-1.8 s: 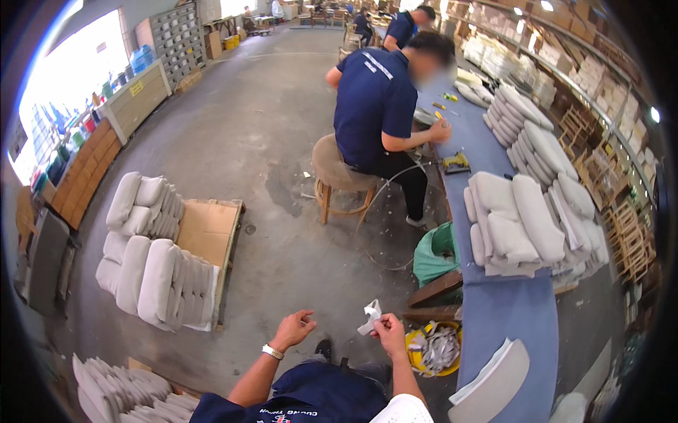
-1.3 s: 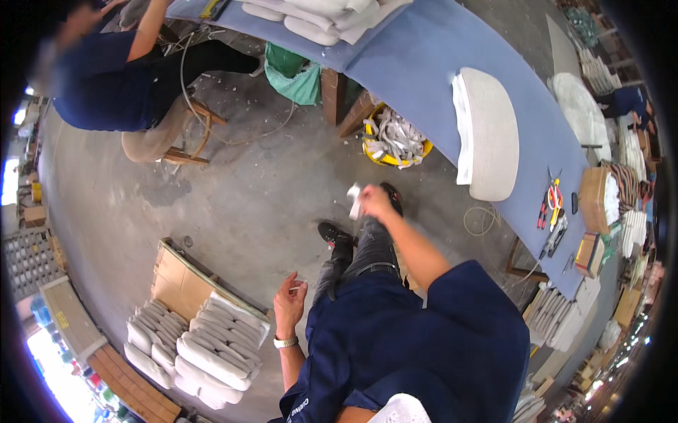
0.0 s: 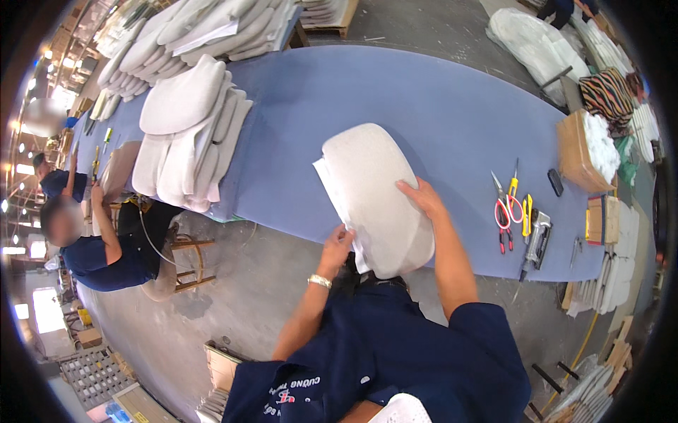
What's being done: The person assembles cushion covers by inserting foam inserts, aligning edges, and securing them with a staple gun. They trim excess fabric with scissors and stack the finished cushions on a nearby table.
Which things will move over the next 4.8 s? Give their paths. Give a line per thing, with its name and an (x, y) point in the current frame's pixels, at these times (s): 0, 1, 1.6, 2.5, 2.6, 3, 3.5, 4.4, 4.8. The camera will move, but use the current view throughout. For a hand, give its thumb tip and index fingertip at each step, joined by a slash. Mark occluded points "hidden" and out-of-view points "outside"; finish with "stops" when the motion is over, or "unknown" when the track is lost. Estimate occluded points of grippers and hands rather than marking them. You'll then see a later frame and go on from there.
light grey fabric-covered cushion: (375, 201) (394, 212) (371, 211) (334, 242) (341, 240) (333, 240) (329, 236) (354, 223) (323, 246)
left hand: (353, 231)/(346, 227) (379, 243)/(382, 219) (378, 223)/(385, 211) (296, 229)/(296, 219) (287, 222)/(294, 214) (283, 214)/(298, 209) (280, 227)/(294, 221) (279, 242)/(292, 238) (290, 251)/(304, 243)
right hand: (398, 183)/(403, 184) (514, 195)/(500, 175) (496, 185)/(488, 182) (489, 175)/(495, 162) (457, 156)/(460, 134) (308, 217)/(301, 208) (300, 222)/(299, 218) (292, 234)/(287, 232) (401, 202)/(388, 192)

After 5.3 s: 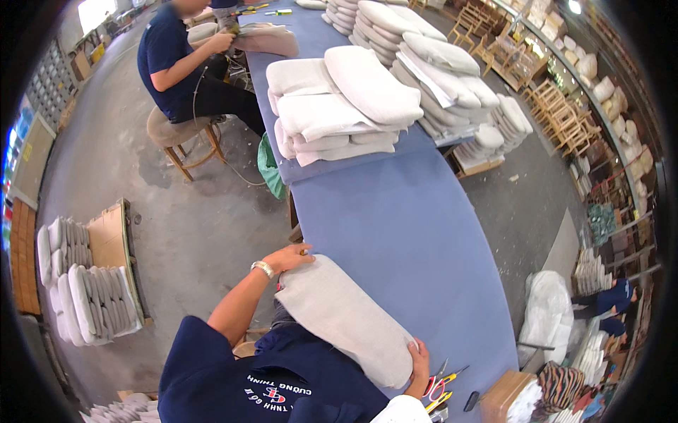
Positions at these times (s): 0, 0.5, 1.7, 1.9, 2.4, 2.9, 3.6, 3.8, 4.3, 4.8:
light grey fabric-covered cushion: (347, 317) (424, 262) (404, 302) (397, 294) (385, 291) (383, 288) (390, 284) (391, 287) (368, 289) (376, 141)
left hand: (313, 260)/(312, 252) (319, 188)/(344, 197) (352, 286)/(343, 291) (352, 245)/(336, 249) (372, 264)/(372, 241) (372, 267)/(374, 244) (371, 241)/(366, 229) (363, 228)/(360, 224) (321, 254)/(319, 245) (339, 143)/(292, 105)
right hand: (409, 343)/(411, 337) (485, 314)/(519, 293) (461, 299)/(464, 306) (451, 320)/(450, 326) (479, 284)/(500, 286) (449, 259)/(471, 248) (433, 318)/(438, 321) (452, 323)/(440, 319) (408, 336)/(407, 331) (428, 243)/(423, 226)

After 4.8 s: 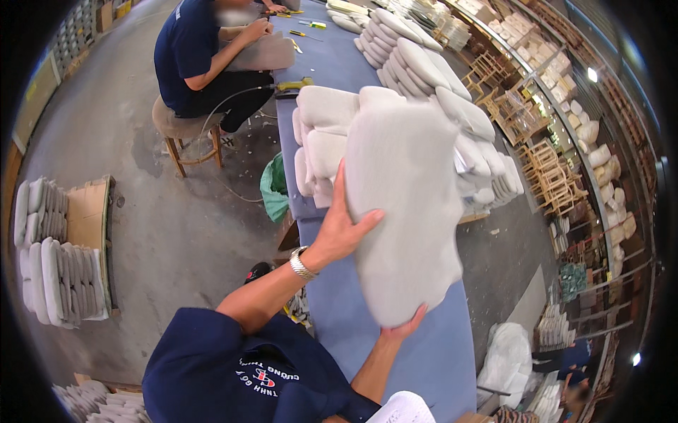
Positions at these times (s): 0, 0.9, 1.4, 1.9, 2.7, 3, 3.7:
light grey fabric-covered cushion: (405, 209) (342, 131) (344, 131) (344, 131) (339, 128) (345, 135) (349, 122)
left hand: (381, 214)/(341, 159) (327, 140)/(300, 122) (260, 176)/(262, 177) (259, 175)/(260, 183) (320, 84)/(321, 84) (325, 96)/(327, 93) (344, 126)/(353, 117)
right hand: (426, 306)/(422, 287) (369, 182)/(366, 190) (374, 194)/(373, 195) (271, 308)/(270, 305) (382, 197)/(378, 204) (382, 223)/(380, 234) (446, 121)/(465, 116)

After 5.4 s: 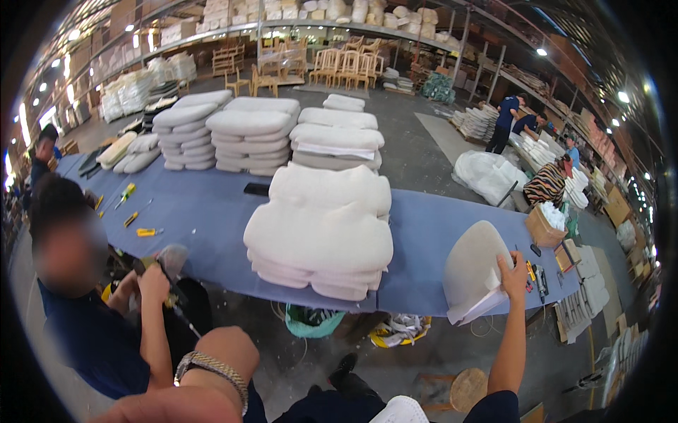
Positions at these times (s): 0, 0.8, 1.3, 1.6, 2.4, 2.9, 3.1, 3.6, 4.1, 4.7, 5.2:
silver pneumatic staple gun: (541, 281) (541, 281) (541, 281) (541, 281) (541, 281) (539, 280) (538, 277) (553, 263) stops
red and white handled scissors: (522, 269) (522, 269) (522, 269) (522, 269) (522, 269) (522, 269) (522, 269) (522, 269) (519, 269) (545, 268) hidden
yellow-handled screwdriver: hidden (521, 259) (521, 259) (521, 259) (521, 259) (521, 259) (521, 259) (521, 259) (515, 257) (540, 255) (538, 257)
right hand: (499, 258)/(508, 257) (503, 267)/(510, 263) (511, 269)/(513, 263) (519, 252)/(517, 251) (506, 241)/(507, 243) (532, 296)/(536, 291) (529, 294)/(534, 286) (536, 263)/(536, 262) (508, 274)/(510, 259) (525, 269)/(527, 260) (530, 265)/(529, 258)

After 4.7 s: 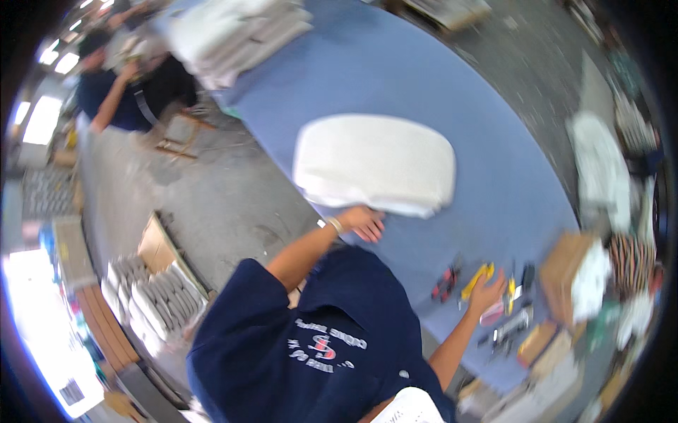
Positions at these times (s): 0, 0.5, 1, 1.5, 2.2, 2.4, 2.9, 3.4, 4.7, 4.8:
light grey fabric-covered cushion: (374, 164) (374, 164) (396, 149) (433, 168) (476, 178) (486, 186) (495, 211) (454, 253) (473, 196) (476, 197)
left hand: (384, 213)/(381, 231) (292, 161)/(295, 162) (355, 130)/(345, 115) (461, 139)/(459, 94) (483, 225)/(482, 143) (473, 226)/(479, 154) (429, 210)/(444, 185) (407, 174)/(430, 184) (505, 200)/(519, 155) (504, 186)/(520, 149)
right hand: (484, 274)/(502, 269) (501, 283)/(511, 276) (445, 253)/(446, 249) (587, 261)/(587, 246) (551, 107)/(525, 105) (563, 111)/(538, 107) (581, 174)/(568, 160) (495, 312)/(495, 300) (517, 233)/(547, 188) (486, 241)/(539, 207)

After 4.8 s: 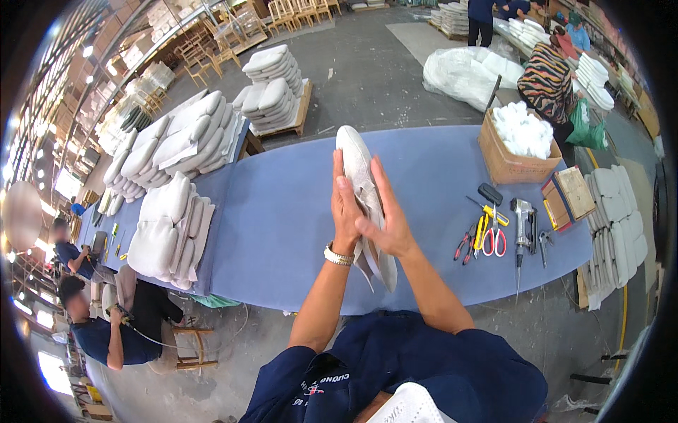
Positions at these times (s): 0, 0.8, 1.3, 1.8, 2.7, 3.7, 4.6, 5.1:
light grey fabric-covered cushion: (364, 203) (354, 205) (372, 230) (377, 217) (386, 200) (377, 207) (383, 206) (381, 191)
left hand: (341, 182)/(341, 156) (327, 194)/(334, 201) (355, 195)/(358, 209) (384, 171)/(384, 157) (392, 162)/(399, 164) (389, 157)/(396, 164) (389, 171)/(394, 164) (386, 170)/(390, 162)
right hand: (362, 212)/(373, 163) (362, 137)/(369, 152) (387, 172)/(394, 185) (400, 166)/(398, 179) (397, 162)/(400, 175) (386, 189)/(393, 190) (435, 189)/(443, 194) (534, 234)/(545, 222)

